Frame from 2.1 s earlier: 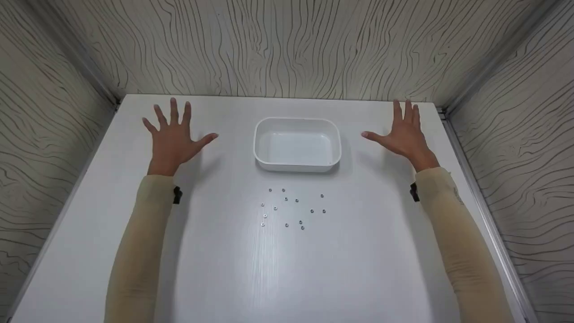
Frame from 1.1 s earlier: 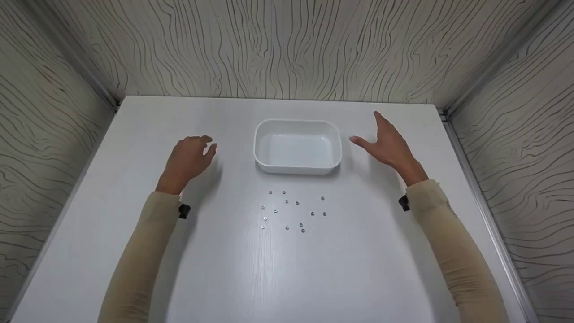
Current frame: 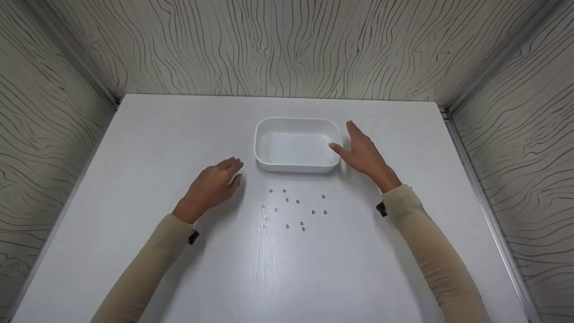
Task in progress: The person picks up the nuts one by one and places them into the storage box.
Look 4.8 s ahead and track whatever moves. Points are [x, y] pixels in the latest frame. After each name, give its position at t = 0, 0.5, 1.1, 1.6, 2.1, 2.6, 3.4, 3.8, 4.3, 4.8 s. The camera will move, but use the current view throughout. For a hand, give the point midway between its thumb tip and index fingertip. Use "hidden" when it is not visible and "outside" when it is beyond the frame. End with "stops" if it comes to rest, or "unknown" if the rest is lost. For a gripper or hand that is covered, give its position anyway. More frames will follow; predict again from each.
left hand: [248, 178] [258, 194] [265, 208] [266, 212] [266, 214] [265, 214] [266, 215] [265, 215] [265, 217] [271, 220]

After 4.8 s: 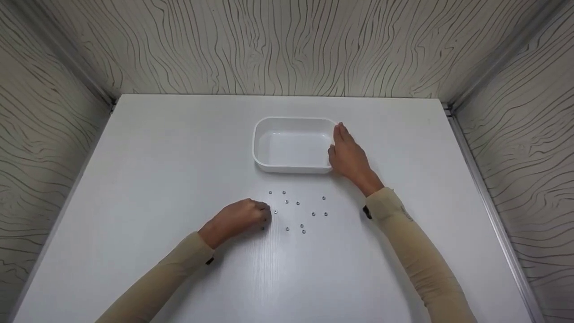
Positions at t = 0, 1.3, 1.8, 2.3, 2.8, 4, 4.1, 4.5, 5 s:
small silver nut: hidden [292, 180] [299, 156] [294, 142] [293, 137] [300, 145] stops
left hand: [270, 222] [297, 187] [304, 163] [299, 148] [298, 142] [300, 142] [300, 141] [301, 144] [299, 156]

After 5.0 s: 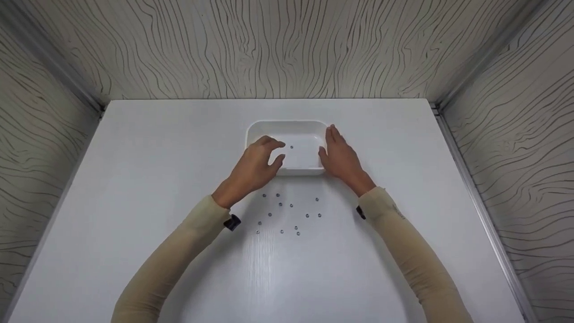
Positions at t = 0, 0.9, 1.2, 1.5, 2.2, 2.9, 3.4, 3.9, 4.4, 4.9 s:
left hand: [291, 159] [286, 201] [284, 212] [281, 223] [266, 233] [262, 240] stops

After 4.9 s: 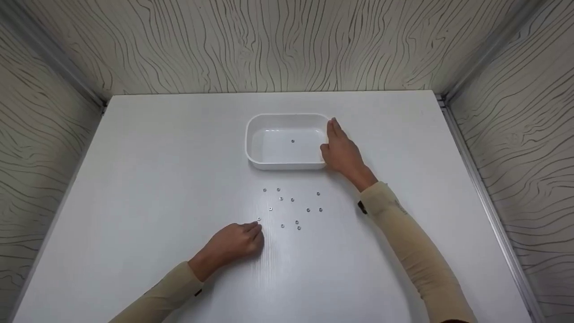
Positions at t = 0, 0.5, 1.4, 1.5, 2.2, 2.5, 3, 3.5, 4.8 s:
small silver nut: hidden hidden hidden hidden hidden [274, 217] [277, 199] [280, 181] [286, 140]
left hand: [263, 237] [262, 237] [263, 237] [263, 237] [272, 236] [278, 229] [282, 210] [286, 188] [290, 144]

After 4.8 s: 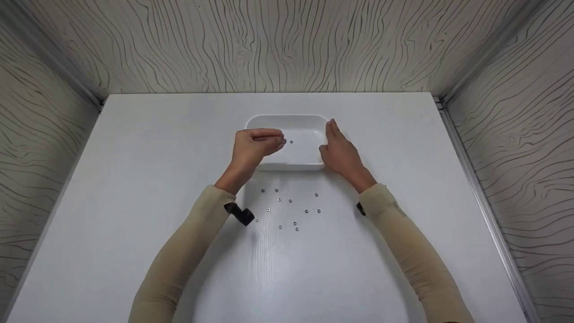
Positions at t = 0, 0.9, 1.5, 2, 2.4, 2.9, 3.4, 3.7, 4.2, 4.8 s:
left hand: [289, 145] [290, 136] [282, 139] [282, 134] [286, 138] [288, 161] [281, 193] [274, 206] [265, 219] [260, 226]

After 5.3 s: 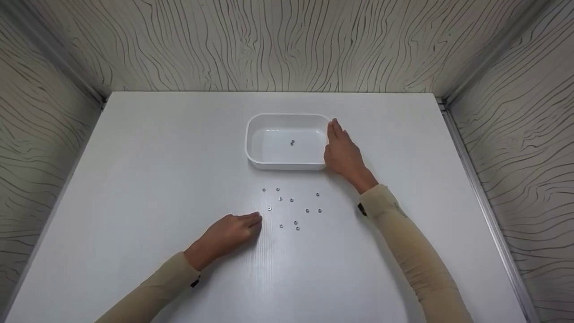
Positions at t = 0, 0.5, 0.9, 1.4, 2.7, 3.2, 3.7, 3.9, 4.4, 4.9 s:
small silver nut: hidden hidden hidden hidden [274, 202] [279, 171] [281, 149] [282, 142] [283, 132] [280, 136]
left hand: [260, 229] [261, 229] [261, 230] [260, 233] [279, 212] [284, 179] [286, 155] [287, 148] [287, 136] [284, 139]

